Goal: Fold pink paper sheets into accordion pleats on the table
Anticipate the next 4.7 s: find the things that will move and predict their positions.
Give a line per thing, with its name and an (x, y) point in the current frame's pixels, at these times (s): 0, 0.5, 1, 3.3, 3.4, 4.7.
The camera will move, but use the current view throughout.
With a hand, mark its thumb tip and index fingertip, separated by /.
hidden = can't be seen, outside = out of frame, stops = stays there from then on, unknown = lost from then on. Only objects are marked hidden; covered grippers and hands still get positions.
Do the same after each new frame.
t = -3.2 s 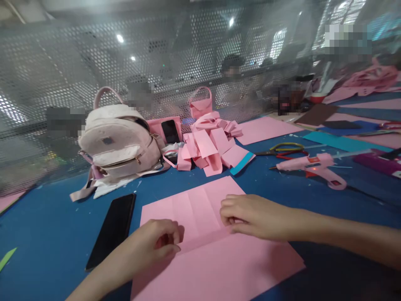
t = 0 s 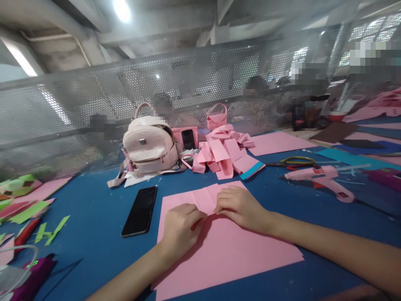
left hand: (200, 216)/(206, 220) (199, 212)/(204, 216) (198, 210)/(203, 213) (198, 211)/(204, 215) (199, 211)/(204, 215) (205, 209)/(206, 216)
right hand: (214, 211)/(218, 215) (219, 200)/(222, 205) (223, 193)/(225, 196) unknown

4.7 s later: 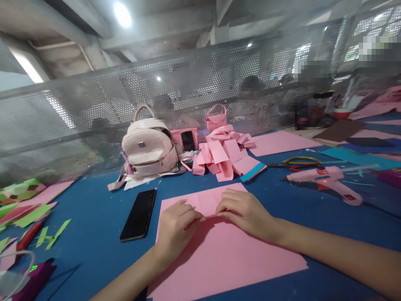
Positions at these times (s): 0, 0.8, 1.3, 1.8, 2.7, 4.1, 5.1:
small creased pink paper sheet: (206, 206) (205, 204) (205, 201) (205, 199) (204, 197) (201, 197) (219, 243)
left hand: (201, 214)/(202, 221) (194, 211)/(198, 216) (193, 209)/(194, 212) (186, 203)/(187, 211) (182, 200)/(183, 207) (175, 198)/(178, 203) (202, 213)/(204, 206)
right hand: (217, 211)/(219, 217) (221, 203)/(223, 209) (225, 194)/(226, 202) (228, 189)/(228, 195) (229, 185)/(231, 189) (233, 185)/(230, 187) (228, 192)/(223, 182)

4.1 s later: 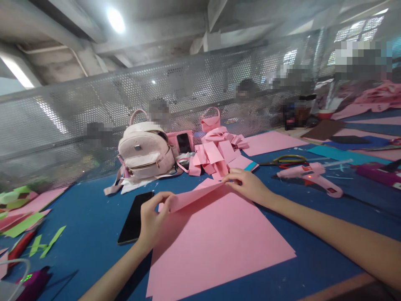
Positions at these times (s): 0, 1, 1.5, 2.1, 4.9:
small creased pink paper sheet: (196, 195) (214, 235) (197, 205) (194, 202) (213, 216)
left hand: (172, 196)/(175, 201) (197, 208)/(200, 203) (179, 196)/(178, 197) (177, 194)/(171, 200) (195, 226)/(202, 218)
right hand: (226, 182)/(223, 184) (221, 188)/(217, 180) (216, 210)/(221, 216) (216, 208)/(232, 213) (209, 222)/(195, 202)

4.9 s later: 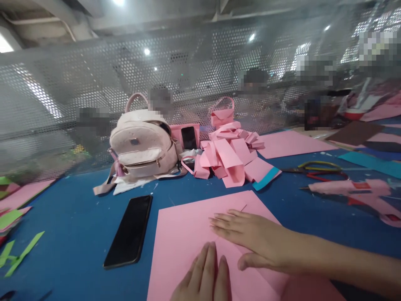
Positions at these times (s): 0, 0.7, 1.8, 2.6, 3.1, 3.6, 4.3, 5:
small creased pink paper sheet: (241, 259) (234, 281) (242, 276) (246, 277) (243, 280) (243, 288) (245, 294) (245, 282)
left hand: (213, 273)/(223, 258) (210, 296)/(221, 274) outside/(227, 277) outside/(228, 279) outside/(227, 278) outside/(226, 281) outside/(226, 278) outside/(228, 278)
right hand: (237, 271)/(211, 229) (196, 284)/(173, 270) (243, 253)/(220, 224) (252, 233)/(237, 211) (234, 252)/(213, 230) (207, 274)/(184, 264) (190, 294)/(169, 281) (222, 273)/(196, 246)

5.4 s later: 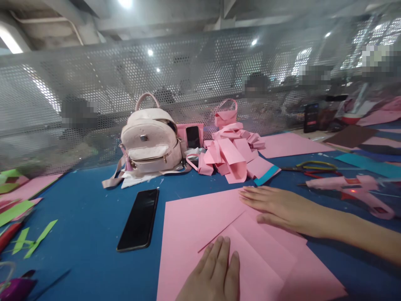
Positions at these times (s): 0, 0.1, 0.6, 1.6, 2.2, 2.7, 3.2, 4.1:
small creased pink paper sheet: (255, 253) (255, 253) (255, 255) (253, 261) (253, 269) (252, 274) (249, 259) (245, 224)
left hand: (229, 273)/(235, 252) (229, 274)/(236, 252) (232, 282)/(237, 256) (233, 282)/(236, 256) (228, 280)/(237, 259) (222, 276)/(238, 260) (228, 270)/(236, 252) (232, 232)/(237, 228)
right hand: (256, 220)/(238, 200) (259, 219)/(242, 198) (258, 225)/(243, 197) (242, 257)/(220, 216) (223, 266)/(198, 242) (205, 281)/(183, 261) (217, 284)/(187, 243) (249, 236)/(226, 208)

